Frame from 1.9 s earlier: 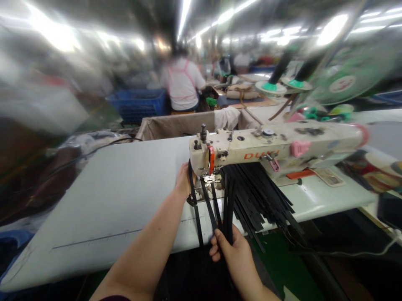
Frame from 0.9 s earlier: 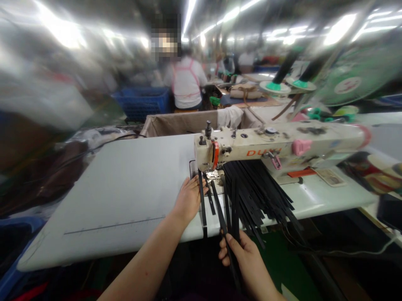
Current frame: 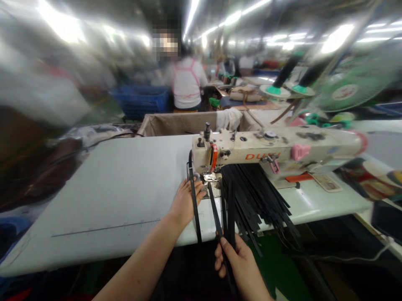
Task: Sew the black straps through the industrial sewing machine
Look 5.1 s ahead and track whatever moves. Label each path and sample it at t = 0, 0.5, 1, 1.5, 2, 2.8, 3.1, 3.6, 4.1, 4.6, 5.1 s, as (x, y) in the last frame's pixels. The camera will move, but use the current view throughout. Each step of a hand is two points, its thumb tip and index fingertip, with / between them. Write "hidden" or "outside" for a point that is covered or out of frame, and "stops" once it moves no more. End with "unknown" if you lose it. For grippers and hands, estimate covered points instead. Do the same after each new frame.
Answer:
small bunch of black straps: (230, 226) (230, 225) (228, 220) (225, 216) (225, 215) (248, 204) (245, 193) hidden hidden hidden hidden
large bunch of black straps: hidden hidden hidden hidden hidden hidden hidden hidden hidden (242, 197) (249, 211)
black strap: (215, 212) (215, 212) (210, 208) (209, 205) (208, 204) (208, 210) (208, 202) hidden hidden hidden hidden
left hand: (203, 190)/(205, 185) (203, 189)/(205, 183) (197, 172)/(202, 168) (203, 163)/(203, 155) (200, 164)/(200, 160) (202, 190)/(205, 185) (203, 190)/(206, 186) (203, 189)/(205, 185) (203, 190)/(205, 183) (199, 186)/(202, 185) (199, 186)/(201, 185)
right hand: (219, 233)/(219, 239) (220, 233)/(219, 239) (216, 230)/(217, 225) (213, 225)/(215, 220) (213, 222)/(214, 221) (240, 214)/(238, 204) (232, 209)/(241, 198) (236, 203)/(237, 201) (234, 199)/(236, 200) (237, 195)/(239, 197) (238, 197)/(236, 199)

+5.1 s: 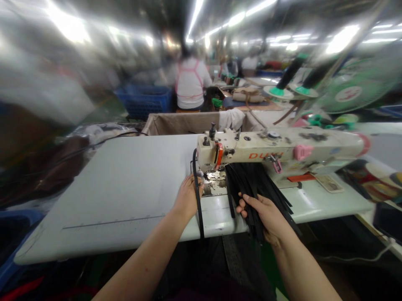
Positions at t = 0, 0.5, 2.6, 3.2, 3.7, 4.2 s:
large bunch of black straps: (251, 209) (241, 233) (231, 221) (229, 217) stops
right hand: (241, 195)/(238, 197) (235, 234)/(231, 236) (220, 226)/(222, 235) (216, 220)/(221, 227) (216, 217)/(221, 225) (218, 216)/(220, 225)

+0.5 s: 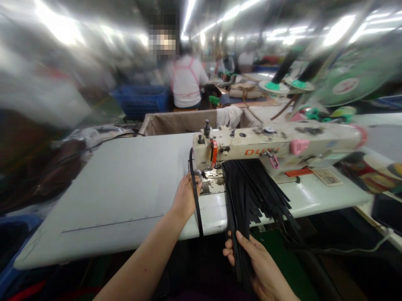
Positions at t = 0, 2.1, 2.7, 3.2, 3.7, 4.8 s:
large bunch of black straps: (239, 230) (230, 219) (227, 214) (227, 212) (228, 212) (231, 224)
black strap: hidden (213, 205) (211, 203) (211, 200) (210, 200) (209, 195)
right hand: (233, 231)/(230, 233) (218, 224)/(221, 232) (214, 217)/(220, 225) (214, 215)/(220, 223) (216, 214)/(219, 223) (222, 226)/(224, 232)

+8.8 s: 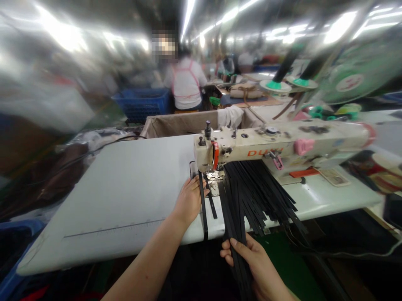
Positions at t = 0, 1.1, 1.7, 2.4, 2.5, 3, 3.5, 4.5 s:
large bunch of black straps: (235, 230) (237, 225) (236, 225) (231, 215) (230, 215) (231, 215) (233, 222) (234, 225)
black strap: hidden (222, 209) (217, 210) (212, 202) (211, 202) (212, 202) (213, 210) (208, 187)
left hand: (206, 189)/(209, 183) (207, 190)/(209, 184) (199, 181)/(204, 175) (204, 167)/(205, 161) (203, 167)/(205, 162) (202, 165)/(203, 165) (205, 191)/(209, 185) (206, 190)/(210, 184)
right hand: (228, 235)/(229, 239) (229, 232)/(229, 242) (224, 232)/(227, 237) (216, 219)/(221, 223) (215, 219)/(221, 224) (217, 219)/(221, 223) (224, 228)/(224, 234) (226, 230)/(226, 238)

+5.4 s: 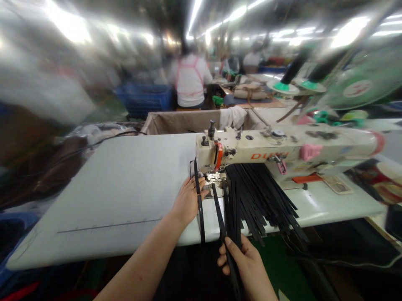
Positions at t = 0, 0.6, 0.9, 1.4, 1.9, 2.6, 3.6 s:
large bunch of black straps: (234, 227) (228, 219) (227, 217) (227, 215) (229, 218) (236, 234) (234, 228)
black strap: (219, 212) (212, 204) (212, 203) (211, 203) (212, 212) (210, 199) hidden
left hand: (205, 190)/(208, 182) (205, 166)/(206, 163) (202, 167)/(205, 161) (203, 167)/(204, 165) (203, 182)/(206, 184) (206, 190)/(209, 185) (207, 192)/(208, 182)
right hand: (224, 233)/(225, 241) (216, 224)/(219, 225) (215, 222)/(217, 224) (216, 219)/(218, 222) (218, 224)/(219, 229) (223, 243)/(228, 240) (227, 232)/(228, 239)

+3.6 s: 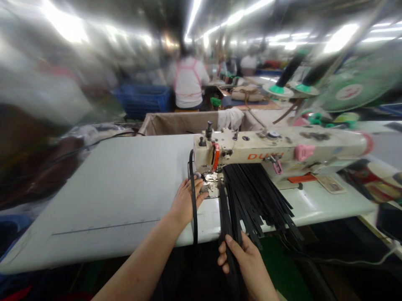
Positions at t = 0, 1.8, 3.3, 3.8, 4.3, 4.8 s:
black strap: (224, 213) (210, 206) (205, 187) hidden hidden hidden
black strap: hidden (219, 207) (218, 214) (216, 213) (216, 212) (211, 207)
right hand: (225, 231)/(226, 239) (216, 227)/(220, 233) (220, 233)/(220, 232) (220, 235)/(221, 228) (221, 235)/(221, 228) (215, 226)/(217, 224)

